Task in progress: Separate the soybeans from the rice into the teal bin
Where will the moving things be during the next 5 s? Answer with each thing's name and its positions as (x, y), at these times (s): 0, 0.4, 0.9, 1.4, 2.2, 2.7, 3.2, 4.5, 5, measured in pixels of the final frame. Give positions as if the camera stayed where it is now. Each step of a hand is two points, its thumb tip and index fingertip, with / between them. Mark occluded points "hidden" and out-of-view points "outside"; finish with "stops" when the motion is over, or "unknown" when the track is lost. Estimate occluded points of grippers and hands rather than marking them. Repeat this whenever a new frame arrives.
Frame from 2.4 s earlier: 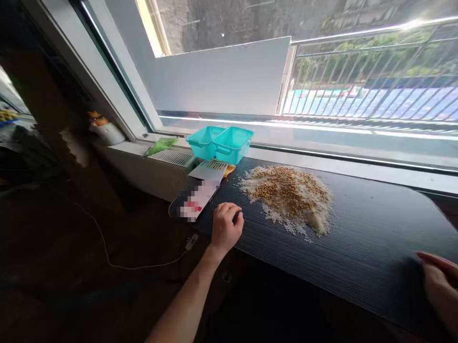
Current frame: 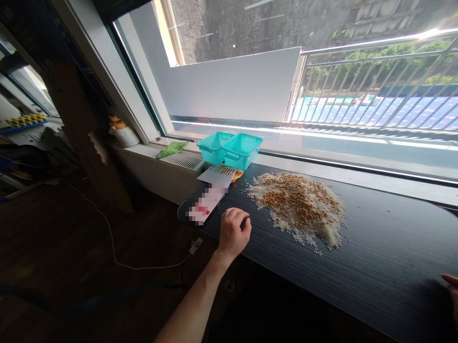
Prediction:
white slotted plastic scraper: (218, 175) (218, 175) (218, 175) (215, 174) (280, 172) (336, 197) (311, 183) outside (387, 250)
teal plastic bin: (214, 148) (214, 148) (214, 148) (214, 148) (214, 148) (214, 148) (216, 146) (311, 246) (332, 254)
left hand: (247, 218)/(251, 217) (233, 181)/(227, 174) (235, 177)/(231, 170) (233, 175)/(229, 168) (256, 158)/(253, 153) (273, 165)/(272, 160) (220, 153)/(217, 148) (277, 275)/(297, 279) (265, 260)/(271, 231)

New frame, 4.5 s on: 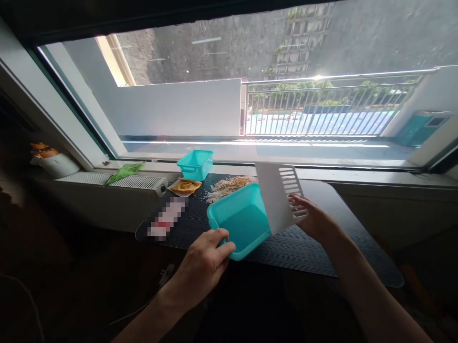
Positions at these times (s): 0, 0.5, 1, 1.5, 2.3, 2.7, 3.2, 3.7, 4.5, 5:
white slotted plastic scraper: (280, 196) (266, 205) (269, 213) (279, 220) (265, 240) (267, 272) (265, 242) (279, 214) (288, 218) (290, 196)
teal plastic bin: (241, 221) (250, 220) (246, 230) (240, 253) (235, 268) (228, 267) (231, 260) (236, 260) (244, 297) (252, 314)
left hand: (224, 251)/(237, 248) (215, 243)/(215, 219) (219, 245)/(223, 223) (200, 248)/(209, 244) (196, 259)/(211, 258) (194, 258)/(209, 258) (195, 255)/(209, 257) (192, 247)/(205, 247) (195, 292)/(211, 274) (198, 306)/(213, 287)
right hand: (292, 195)/(287, 199) (278, 206)/(274, 207) (281, 219)/(278, 218) (296, 220)/(289, 221) (285, 245)/(264, 241) (312, 292)/(270, 255) (292, 259)/(268, 235) (279, 231)/(273, 224) (295, 235)/(286, 234) (284, 214)/(282, 216)

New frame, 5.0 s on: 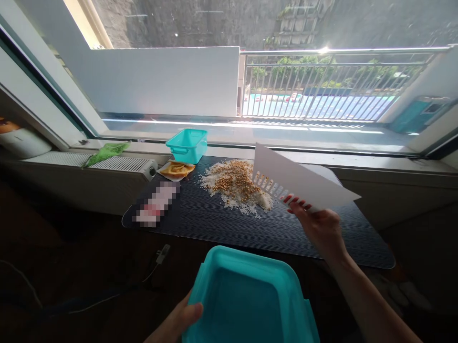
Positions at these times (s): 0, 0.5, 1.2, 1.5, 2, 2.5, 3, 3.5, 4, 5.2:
white slotted plastic scraper: (298, 182) (299, 202) (300, 210) (299, 212) (280, 226) (279, 215) (267, 192) stops
teal plastic bin: (250, 303) (257, 304) (265, 305) (266, 305) (253, 305) (244, 298) (235, 292) (235, 286) (240, 287) (242, 287)
right hand: (289, 201)/(284, 203) (304, 218)/(302, 215) (306, 222)/(303, 221) (305, 225)/(301, 223) (291, 237)/(286, 235) (293, 230)/(285, 232) (276, 204)/(273, 202) (276, 203)/(276, 204) (276, 205)/(275, 203) (275, 206)/(274, 205)

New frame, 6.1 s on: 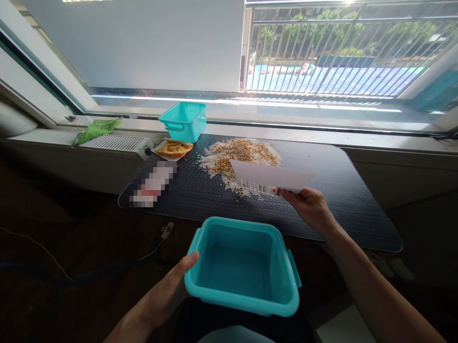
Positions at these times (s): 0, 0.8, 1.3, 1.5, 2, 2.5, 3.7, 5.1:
white slotted plastic scraper: (269, 178) (290, 165) (257, 188) (251, 199) (253, 199) (262, 199) (266, 180) (237, 209)
teal plastic bin: (243, 266) (242, 266) (236, 266) (234, 266) (230, 274) (235, 277) (236, 277) (217, 265)
left hand: (196, 246)/(218, 249) (195, 246)/(218, 249) (190, 247)/(213, 248) (190, 247)/(212, 249) (185, 255)/(207, 255) (190, 253)/(211, 259) (190, 254)/(211, 257) (174, 247)/(195, 252)
right hand: (280, 192)/(278, 191) (291, 183)/(289, 184) (271, 201)/(267, 199) (266, 209)/(260, 205) (267, 211)/(262, 207) (275, 211)/(271, 208) (275, 195)/(273, 195) (251, 217)/(246, 214)

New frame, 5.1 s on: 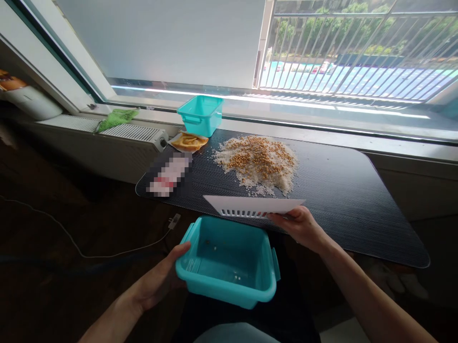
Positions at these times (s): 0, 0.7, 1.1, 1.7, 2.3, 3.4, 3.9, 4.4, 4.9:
white slotted plastic scraper: (252, 207) (273, 169) (267, 169) (262, 173) (261, 176) (232, 202) (303, 172) (296, 172) (287, 177)
teal plastic bin: (228, 260) (232, 265) (232, 264) (231, 263) (229, 263) (213, 256) (240, 274) (244, 275) (246, 276)
left hand: (188, 238)/(205, 245) (194, 242)/(211, 249) (193, 242)/(211, 250) (192, 241)/(208, 247) (190, 240)/(208, 249) (174, 236)/(193, 242) (197, 243)/(215, 249) (199, 243)/(218, 250) (202, 243)/(219, 249)
right hand: (267, 216)/(261, 213) (280, 184)/(280, 187) (276, 184)/(274, 186) (273, 186)/(272, 188) (274, 191)/(272, 193) (251, 208)/(245, 205) (307, 186)/(306, 186) (302, 186)/(300, 184) (296, 192)/(294, 190)

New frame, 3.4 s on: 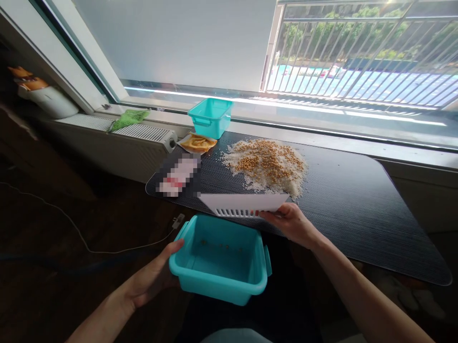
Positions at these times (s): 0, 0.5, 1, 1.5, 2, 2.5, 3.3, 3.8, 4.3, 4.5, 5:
white slotted plastic scraper: (241, 205) (314, 177) (307, 177) (297, 182) (301, 187) (298, 190) (300, 188) (295, 191) (311, 204) (311, 215) (295, 203)
teal plastic bin: (220, 258) (247, 278) (251, 280) (253, 281) (257, 282) (257, 282) (258, 282) (259, 283) (259, 283) (259, 283) (266, 285)
left hand: (183, 236)/(200, 243) (205, 245)/(221, 251) (207, 244)/(224, 252) (210, 245)/(226, 252) (214, 245)/(231, 253) (215, 245)/(231, 251) (216, 246)/(230, 249) (216, 244)/(233, 251) (218, 243)/(234, 252) (218, 243)/(235, 255) (222, 244)/(240, 253)
right hand: (261, 212)/(254, 208) (319, 192)/(317, 191) (313, 192)/(310, 189) (306, 197)/(304, 195) (308, 202)/(304, 198) (308, 206)/(303, 202) (309, 204)/(304, 202) (306, 208)/(302, 205) (322, 221)/(317, 217) (325, 232)/(318, 225) (309, 219)/(302, 212)

